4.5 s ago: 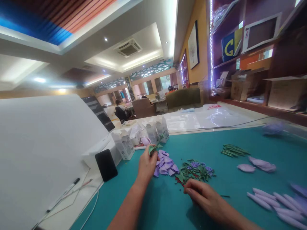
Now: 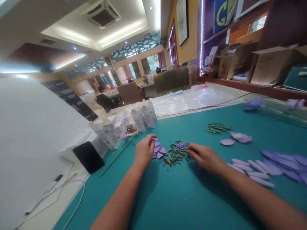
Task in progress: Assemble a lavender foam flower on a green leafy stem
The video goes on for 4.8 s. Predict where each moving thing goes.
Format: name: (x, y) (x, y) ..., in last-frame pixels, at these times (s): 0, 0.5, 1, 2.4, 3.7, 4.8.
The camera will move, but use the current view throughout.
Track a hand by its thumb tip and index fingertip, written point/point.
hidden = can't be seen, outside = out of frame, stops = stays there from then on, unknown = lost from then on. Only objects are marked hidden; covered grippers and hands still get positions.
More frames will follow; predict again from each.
purple plastic wheel ring: (200, 172) (200, 172) (200, 172) (200, 172) (200, 172) (188, 163)
left hand: (153, 142)/(156, 139) (162, 155)/(165, 153) (158, 150)/(164, 150) (178, 160)/(183, 162) (178, 154)/(176, 156) (179, 154)/(175, 156)
right hand: (188, 150)/(188, 156) (188, 150)/(189, 155) (195, 143)/(194, 146) (196, 146)/(193, 148) (214, 168)/(208, 169) (190, 164)/(190, 165)

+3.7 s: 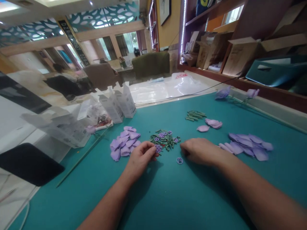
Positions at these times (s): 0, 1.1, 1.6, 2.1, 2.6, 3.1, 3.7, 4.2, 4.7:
purple plastic wheel ring: (180, 160) (168, 155) (166, 150) (162, 151) stops
left hand: (159, 148)/(156, 150) (159, 147)/(155, 151) (158, 146)/(155, 149) (159, 146)/(155, 149) (160, 149)/(162, 147) (159, 150)/(163, 147) (163, 154)/(163, 147) stops
right hand: (192, 156)/(186, 157) (171, 156)/(171, 157) (163, 156)/(162, 151) (163, 151)/(158, 152) (162, 152)/(161, 154) (162, 151)/(163, 154) stops

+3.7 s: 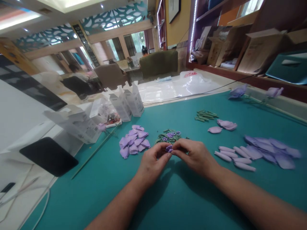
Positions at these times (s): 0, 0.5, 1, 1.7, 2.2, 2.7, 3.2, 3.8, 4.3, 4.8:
left hand: (172, 154)/(172, 147) (171, 153)/(172, 147) (171, 155)/(173, 148) (172, 152)/(173, 148) (172, 148)/(168, 148) (174, 150)/(170, 150) (171, 147)/(169, 150) (170, 145)/(170, 147) (173, 151)/(170, 151) (172, 149)/(169, 151)
right hand: (173, 150)/(173, 153) (174, 149)/(173, 153) (173, 149)/(174, 155) (173, 150)/(175, 150) (173, 149)/(168, 149) (171, 154)/(166, 150) (171, 154)/(167, 150) (174, 150)/(166, 148) (176, 150)/(171, 148) (224, 153)/(217, 151)

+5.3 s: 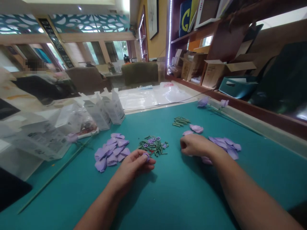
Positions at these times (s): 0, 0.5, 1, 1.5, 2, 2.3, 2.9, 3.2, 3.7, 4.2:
lavender foam bud: hidden (155, 153) (152, 154) (150, 157) (150, 158) (149, 158) (149, 159) (149, 159) (148, 158) (148, 152)
left hand: (150, 155)/(148, 156) (154, 163)/(154, 155) (152, 165)/(154, 157) (152, 165)/(154, 158) (151, 165)/(154, 158) (151, 166)/(154, 159) (150, 166)/(154, 159) (150, 165)/(154, 157) (152, 161)/(153, 157) (154, 160)/(152, 154)
right hand: (187, 151)/(184, 152) (157, 150)/(156, 149) (154, 152)/(155, 153) (153, 153)/(151, 156) (153, 154)/(151, 157) (153, 154)/(151, 158) (150, 157)/(149, 159) (151, 156)/(149, 159) (150, 157)/(147, 159) (156, 148)/(149, 148)

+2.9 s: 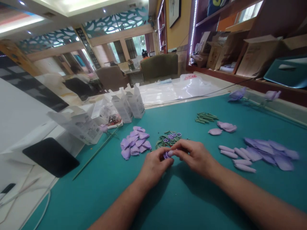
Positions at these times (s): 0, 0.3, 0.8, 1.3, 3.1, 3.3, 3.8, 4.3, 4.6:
purple plastic wheel ring: (166, 155) (167, 155) (165, 155) (168, 153) (169, 152) (168, 151) (168, 149) (162, 147) hidden
purple plastic wheel ring: (166, 156) (166, 156) (164, 155) (168, 154) (169, 153) (169, 152) (168, 150) (162, 148) hidden
lavender foam bud: (171, 153) (171, 153) (170, 153) (170, 146) (169, 146) (169, 146) (168, 144) (163, 141) (162, 141)
lavender foam petal: hidden hidden hidden hidden hidden hidden (260, 124) (172, 148) (170, 149)
left hand: (171, 160)/(175, 154) (172, 160)/(176, 152) (174, 156)/(174, 152) (177, 156)/(173, 149) (173, 150)/(172, 148) (174, 150)/(172, 148) (172, 150)/(171, 146) (165, 146)/(166, 142) (164, 146)/(165, 143)
right hand: (172, 151)/(171, 153) (173, 151)/(171, 153) (173, 152)/(169, 153) (179, 143)/(172, 143) (270, 132)/(263, 131) unknown

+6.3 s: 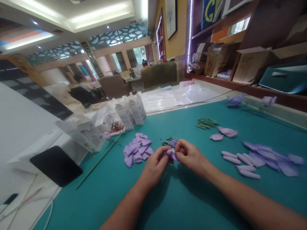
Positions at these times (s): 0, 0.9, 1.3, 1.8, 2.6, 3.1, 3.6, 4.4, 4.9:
lavender foam bud: (170, 152) (165, 149) (166, 150) (166, 149) (163, 146) (165, 148) (163, 152) (162, 143) (166, 145)
lavender foam petal: (174, 156) (172, 153) (173, 154) (172, 152) (167, 148) (169, 152) (170, 157) (165, 148) (169, 149)
lavender foam petal: (296, 159) (296, 159) (296, 159) (296, 159) (298, 157) (298, 158) (188, 134) (173, 154) (173, 153)
left hand: (172, 155)/(174, 152) (172, 153)/(169, 150) (172, 154)/(170, 150) (173, 154)/(171, 149) (171, 153)/(167, 146) (172, 154)/(169, 149) (171, 155)/(168, 150) (166, 152)/(168, 149) (168, 154)/(165, 151)
right hand: (174, 155)/(177, 153) (169, 157)/(171, 153) (170, 157)/(172, 154) (171, 159)/(171, 149) (292, 150)/(300, 151) (296, 153)/(295, 153) (190, 131)/(191, 132) (166, 154)/(164, 147) (166, 155)/(164, 151)

